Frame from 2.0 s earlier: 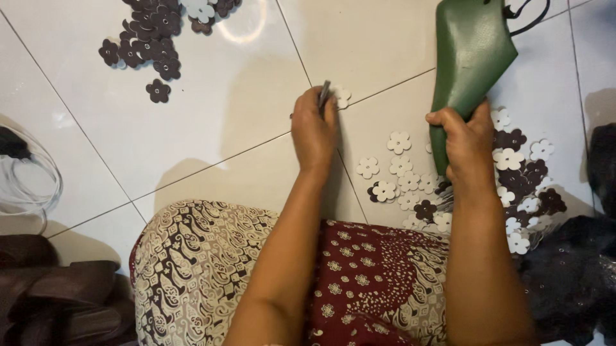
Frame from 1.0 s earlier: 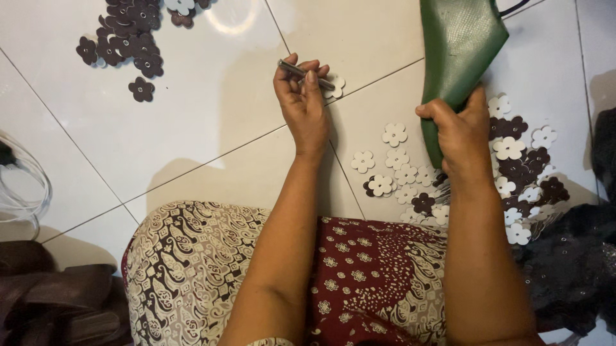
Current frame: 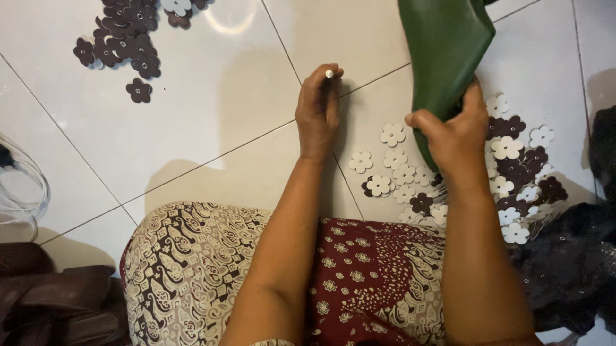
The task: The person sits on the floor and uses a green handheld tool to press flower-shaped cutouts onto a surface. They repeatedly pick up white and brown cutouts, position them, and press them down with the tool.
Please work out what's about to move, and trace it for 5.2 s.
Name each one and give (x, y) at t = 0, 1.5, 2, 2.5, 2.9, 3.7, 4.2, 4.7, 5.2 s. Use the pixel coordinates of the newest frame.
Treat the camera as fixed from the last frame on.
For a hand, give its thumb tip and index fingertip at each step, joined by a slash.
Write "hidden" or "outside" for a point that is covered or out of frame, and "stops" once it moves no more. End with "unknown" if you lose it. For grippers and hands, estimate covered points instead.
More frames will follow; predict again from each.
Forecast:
green shoe last: (443, 53) (490, 49) (466, 43) (467, 42) (460, 43) (396, 77) (287, 127) (258, 123) (266, 126)
metal punch rod: (328, 79) (334, 81) (224, 48) hidden hidden (279, 117) (262, 120) (215, 97) (224, 99)
bunch of brown flower cutouts: (120, 49) (120, 49) (120, 49) (131, 44) (268, 82) (239, 116) stops
bunch of mostly white flower cutouts: (399, 176) (399, 176) (399, 176) (399, 176) (399, 176) (399, 176) (399, 176) (441, 162) (482, 176)
left hand: (336, 84)/(330, 67) (345, 95)/(334, 80) (229, 54)/(233, 42) (151, 39)/outside (265, 101)/(260, 50) (286, 126)/(280, 123) (296, 139)/(275, 90) (236, 97)/(244, 85) (245, 100)/(254, 86)
right hand: (416, 114)/(444, 72) (468, 103)/(441, 81) (434, 105)/(457, 74) (431, 103)/(459, 68) (425, 105)/(457, 65) (376, 131)/(434, 80) (288, 190)/(322, 133) (368, 187)/(371, 163) (417, 215)/(421, 202)

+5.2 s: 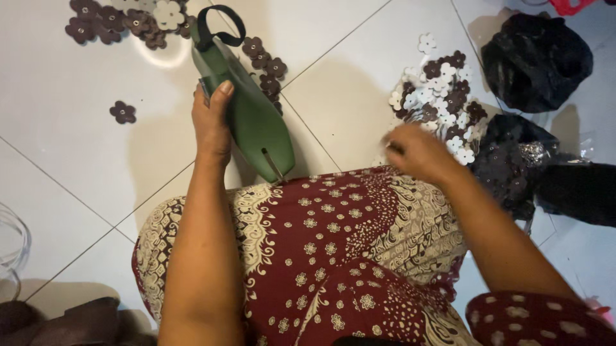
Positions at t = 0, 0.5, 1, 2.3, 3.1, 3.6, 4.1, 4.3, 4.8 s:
green shoe last: (245, 108) (281, 114) (348, 70) (364, 42) (361, 43) (358, 44) (360, 44) (359, 46) (389, 33)
metal punch rod: (204, 90) (248, 103) (286, 114) (281, 78) (256, 65) (261, 64) (262, 63) (268, 61) (286, 58)
white and brown flower cutout: hidden hidden hidden (299, 83) (286, 70) stops
left hand: (225, 84)/(226, 77) (289, 101)/(248, 81) (297, 116)/(294, 88) (288, 77)/(283, 77) (256, 57)/(239, 46) (261, 54)/(243, 41) (265, 56)/(248, 41) (272, 57)/(257, 42) (290, 61)/(283, 45)
right hand: (386, 154)/(385, 145) (296, 164)/(320, 104) (341, 106)/(335, 87) (372, 68)/(343, 59) (367, 69)/(341, 62) (364, 69)/(340, 63) (364, 68)/(339, 65) (363, 72)/(341, 66) (349, 102)/(356, 62)

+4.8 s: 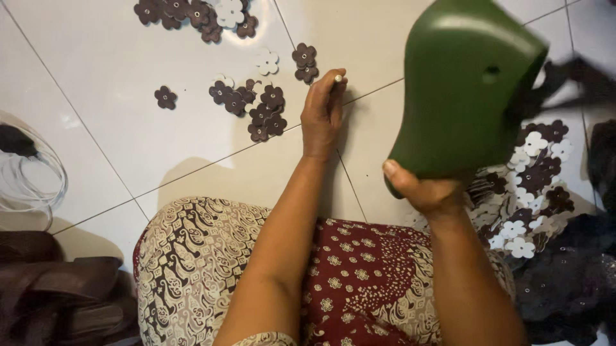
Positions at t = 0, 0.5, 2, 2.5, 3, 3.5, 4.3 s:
green shoe last: (462, 96) (401, 105) (448, 81) (447, 82) (441, 85) (446, 84) (447, 85)
metal punch rod: (337, 84) (339, 84) (308, 60) (318, 76) (318, 77) stops
white and brown flower cutout: hidden hidden (316, 61) (346, 91) stops
left hand: (342, 87)/(337, 70) (341, 90)/(336, 71) (317, 60)/(312, 54) (322, 71)/(315, 53) (326, 70)/(317, 56) (323, 69)/(317, 53) (327, 71)/(322, 55)
right hand: (386, 160)/(409, 118) (377, 160)/(422, 94) (420, 118)/(444, 86) (420, 118)/(440, 90) (417, 119)/(434, 94) (420, 120)/(440, 92) (421, 118)/(442, 85)

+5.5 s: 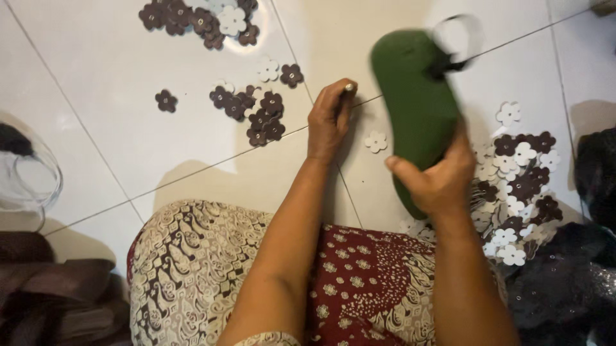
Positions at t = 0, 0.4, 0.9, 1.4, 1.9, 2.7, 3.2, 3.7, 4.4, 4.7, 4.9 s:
green shoe last: (417, 108) (397, 114) (446, 90) (452, 91) (444, 95) (439, 95) (438, 96) (438, 95) (420, 106) (385, 118) (422, 100)
metal punch rod: (347, 92) (342, 91) (356, 102) (296, 70) (327, 85) (317, 85) (318, 84) (329, 82) (350, 91) stops
white and brown flower cutout: hidden hidden (354, 106) (391, 171) stops
white and brown flower cutout: (292, 75) (292, 75) (292, 75) (297, 79) (343, 95) (345, 97) (345, 97) (345, 97) hidden hidden hidden
left hand: (351, 94)/(349, 83) (343, 97)/(345, 83) (359, 113)/(359, 101) (304, 81)/(290, 66) (334, 86)/(327, 84) (321, 76)/(311, 59) (322, 78)/(313, 60) (339, 85)/(336, 67) (352, 95)/(353, 81) (352, 97)/(353, 79) (348, 93)/(350, 81)
right hand: (392, 157)/(434, 105) (385, 156)/(413, 102) (416, 126)/(446, 92) (420, 123)/(447, 95) (416, 124)/(443, 95) (414, 127)/(440, 99) (413, 126)/(439, 97) (412, 128)/(437, 97) (398, 154)/(439, 100) (381, 166)/(410, 111) (401, 146)/(428, 102)

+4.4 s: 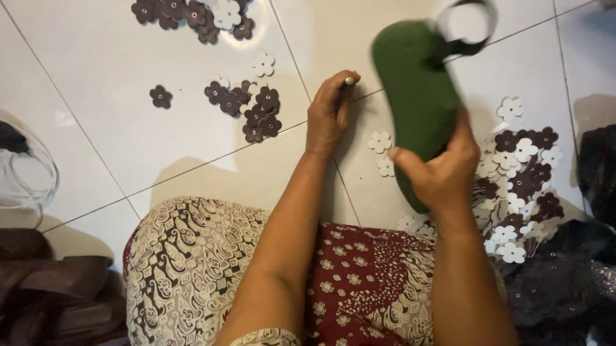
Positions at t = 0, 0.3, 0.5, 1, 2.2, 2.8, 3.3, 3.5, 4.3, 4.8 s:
green shoe last: (418, 101) (382, 113) (420, 95) (437, 88) (437, 88) (430, 90) (429, 89) (429, 89) (388, 102) (384, 107)
metal punch rod: (347, 86) (346, 84) (346, 83) (341, 87) (305, 66) (311, 70) (312, 69) (316, 70) hidden hidden
white and brown flower cutout: hidden hidden hidden (342, 95) (389, 152) stops
left hand: (349, 90)/(350, 76) (349, 92)/(351, 74) (346, 88)/(347, 75) (351, 98)/(341, 88) (314, 69)/(309, 53) (314, 62)/(300, 44) (316, 64)/(301, 44) (321, 66)/(308, 47) (346, 83)/(343, 61) (343, 85)/(339, 61)
right hand: (395, 151)/(437, 95) (378, 163)/(407, 106) (398, 142)/(426, 97) (412, 121)/(437, 89) (412, 119)/(435, 92) (408, 120)/(428, 92) (407, 122)/(429, 93) (407, 122)/(428, 92) (386, 151)/(423, 91) (378, 152)/(413, 95)

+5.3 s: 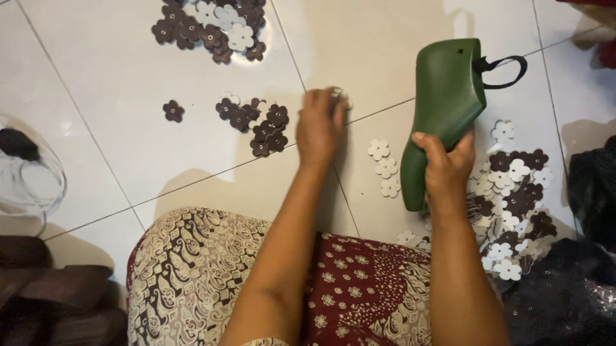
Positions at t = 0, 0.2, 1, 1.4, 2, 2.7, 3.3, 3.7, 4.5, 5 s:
green shoe last: (446, 106) (446, 107) (461, 108) (459, 110) (455, 112) (455, 111) (434, 109) (377, 120) (453, 101) (449, 105)
metal punch rod: (336, 95) (385, 145) (276, 96) (307, 97) (312, 92) (319, 90) (337, 90) (326, 92) (303, 95) (385, 148)
white and brown flower cutout: (344, 102) (390, 153) (402, 216) (402, 216) (402, 216) (402, 216) (402, 216) (402, 216) (402, 216) hidden
white and brown flower cutout: hidden hidden (269, 105) (340, 104) (340, 104) (340, 104) (340, 104) (340, 104) (340, 104) (388, 156)
left hand: (342, 104)/(335, 93) (383, 148)/(383, 136) (282, 101)/(272, 100) (318, 94)/(308, 86) (316, 84)/(304, 67) (326, 85)/(314, 65) (344, 96)/(344, 74) (347, 103)/(349, 82) (312, 94)/(309, 77) (384, 158)/(382, 149)
right hand: (422, 136)/(444, 111) (420, 135)/(443, 111) (438, 131)/(456, 111) (437, 130)/(451, 112) (435, 131)/(447, 113) (433, 133)/(443, 115) (410, 143)/(440, 113) (378, 167)/(409, 116) (426, 139)/(451, 109) (428, 130)/(451, 102)

